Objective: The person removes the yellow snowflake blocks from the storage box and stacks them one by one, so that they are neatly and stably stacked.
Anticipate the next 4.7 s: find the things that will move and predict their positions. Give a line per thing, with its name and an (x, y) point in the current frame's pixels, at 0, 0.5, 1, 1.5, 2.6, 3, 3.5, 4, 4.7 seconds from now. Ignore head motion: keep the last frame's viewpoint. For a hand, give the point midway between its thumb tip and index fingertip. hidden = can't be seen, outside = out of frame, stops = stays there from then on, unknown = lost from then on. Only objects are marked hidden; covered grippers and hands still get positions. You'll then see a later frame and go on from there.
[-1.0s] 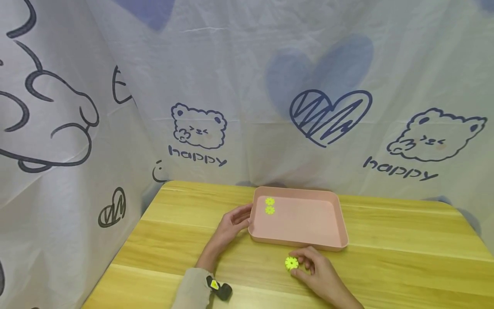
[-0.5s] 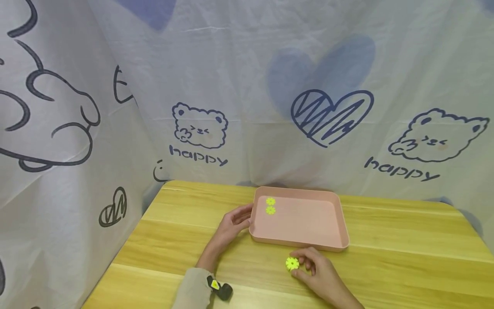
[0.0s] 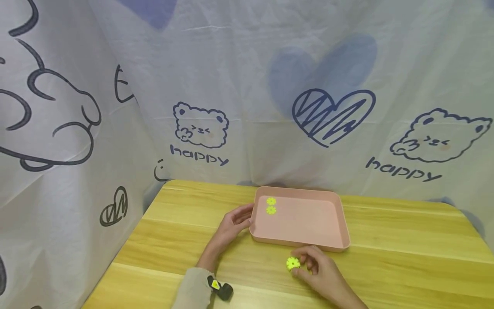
yellow snowflake block: (272, 210) (272, 210) (272, 210) (271, 211) (282, 209) (293, 213) (299, 219) (301, 228) (304, 239)
right hand: (288, 256) (285, 219) (276, 203) (273, 205) (279, 203) (290, 207) (295, 213) (296, 223) (298, 235)

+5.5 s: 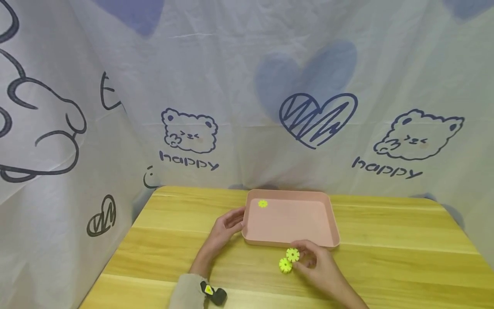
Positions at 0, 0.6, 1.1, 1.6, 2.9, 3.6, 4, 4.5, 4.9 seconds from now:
yellow snowflake block: (293, 255) (289, 261) (288, 262) stops
right hand: (287, 250) (282, 256) (282, 258) (280, 261) (280, 260) (281, 232) (272, 208) (264, 202) (263, 200)

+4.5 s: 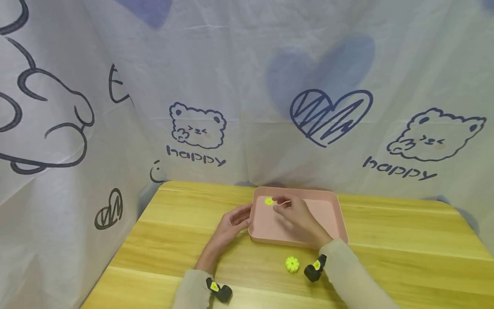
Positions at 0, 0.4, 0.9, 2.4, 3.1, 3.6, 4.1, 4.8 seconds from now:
yellow snowflake block: (269, 201) (269, 201) (270, 201) (291, 207) (300, 209) (309, 216) (312, 225) (310, 235)
right hand: (271, 200) (270, 198) (268, 200) (285, 203) (296, 204) (304, 210) (307, 220) (303, 231)

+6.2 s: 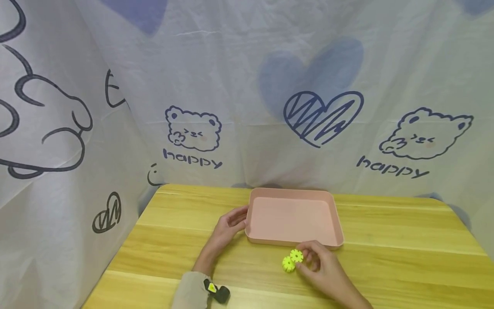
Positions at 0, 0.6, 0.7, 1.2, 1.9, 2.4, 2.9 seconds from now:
right hand: (292, 252) (287, 255) stops

